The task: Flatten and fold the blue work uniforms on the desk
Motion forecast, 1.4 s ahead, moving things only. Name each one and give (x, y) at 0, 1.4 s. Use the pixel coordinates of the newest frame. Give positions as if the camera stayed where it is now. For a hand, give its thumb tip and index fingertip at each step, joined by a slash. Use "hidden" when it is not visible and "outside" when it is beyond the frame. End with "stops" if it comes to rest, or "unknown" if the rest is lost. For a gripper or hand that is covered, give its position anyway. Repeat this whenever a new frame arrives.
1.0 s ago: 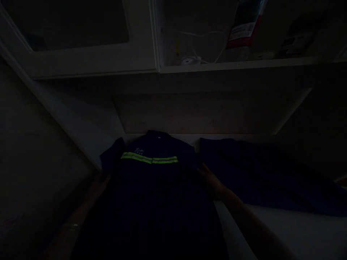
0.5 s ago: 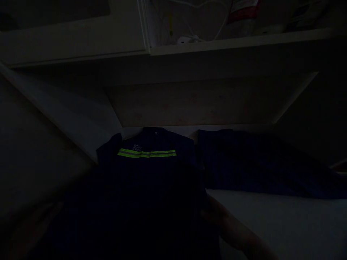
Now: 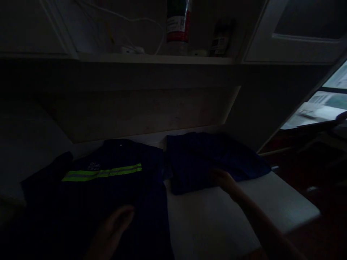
navy work shirt with thin reflective stripes and white collar label: (211, 159) (234, 199)
left hand: (129, 211)/(129, 208) (189, 194)/(185, 188)
right hand: (210, 174)/(207, 174) (286, 182)/(287, 184)

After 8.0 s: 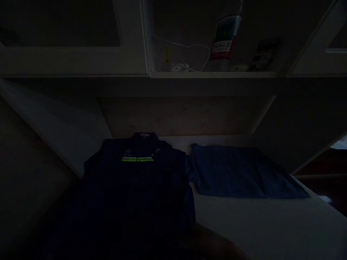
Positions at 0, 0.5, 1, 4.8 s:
lighter blue short-sleeved work shirt: (241, 172) (241, 172) (235, 171) (143, 192)
right hand: (181, 236)/(175, 229) (216, 213)/(209, 211) unknown

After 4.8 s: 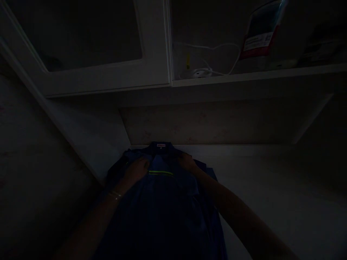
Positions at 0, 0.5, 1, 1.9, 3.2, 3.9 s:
lighter blue short-sleeved work shirt: (160, 209) (157, 200) (159, 202) (158, 222) (151, 214) (151, 213)
left hand: (148, 164)/(149, 166) (142, 165)/(144, 165) (141, 161)/(143, 157) (122, 173)/(122, 162) (180, 226)/(182, 225) (180, 226)/(182, 224)
right hand: (178, 157)/(178, 156) (176, 176)/(173, 177) (182, 151)/(182, 151) (225, 169)/(229, 161) (190, 242)/(184, 232) (190, 241)/(184, 232)

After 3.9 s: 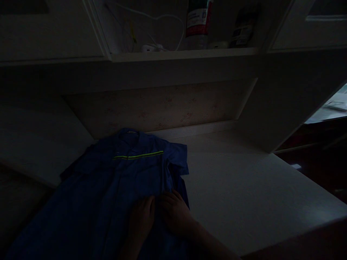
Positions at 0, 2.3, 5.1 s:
lighter blue short-sleeved work shirt: (122, 201) (210, 214) (196, 210)
left hand: (152, 202)/(155, 200) (237, 216)/(235, 204) (126, 179)/(127, 183)
right hand: (160, 210)/(155, 205) (242, 154)/(238, 148) (264, 201)/(259, 205)

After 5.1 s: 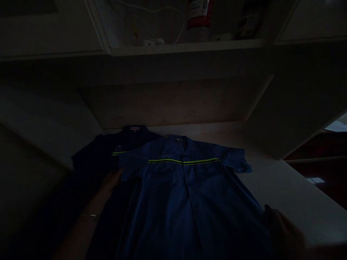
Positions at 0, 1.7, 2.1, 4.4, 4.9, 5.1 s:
lighter blue short-sleeved work shirt: (187, 204) (191, 190) (190, 190) (190, 218) (190, 200) (190, 191)
left hand: (125, 167)/(127, 171) (166, 164)/(165, 157) (166, 164)/(165, 157) unknown

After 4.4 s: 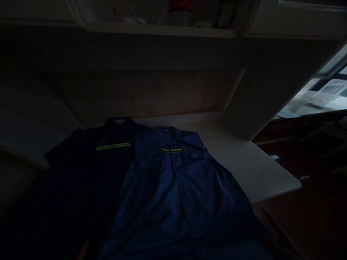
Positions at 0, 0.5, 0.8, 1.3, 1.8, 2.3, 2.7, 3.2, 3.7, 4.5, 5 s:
navy work shirt with thin reflective stripes and white collar label: (84, 184) (84, 184) (84, 184) (84, 184) (84, 184) (84, 184) (84, 184) (84, 184) (109, 189) (123, 197) (160, 191)
lighter blue short-sleeved work shirt: (179, 196) (179, 180) (179, 172) (179, 156) (179, 153) (198, 141) (204, 132) (209, 136) stops

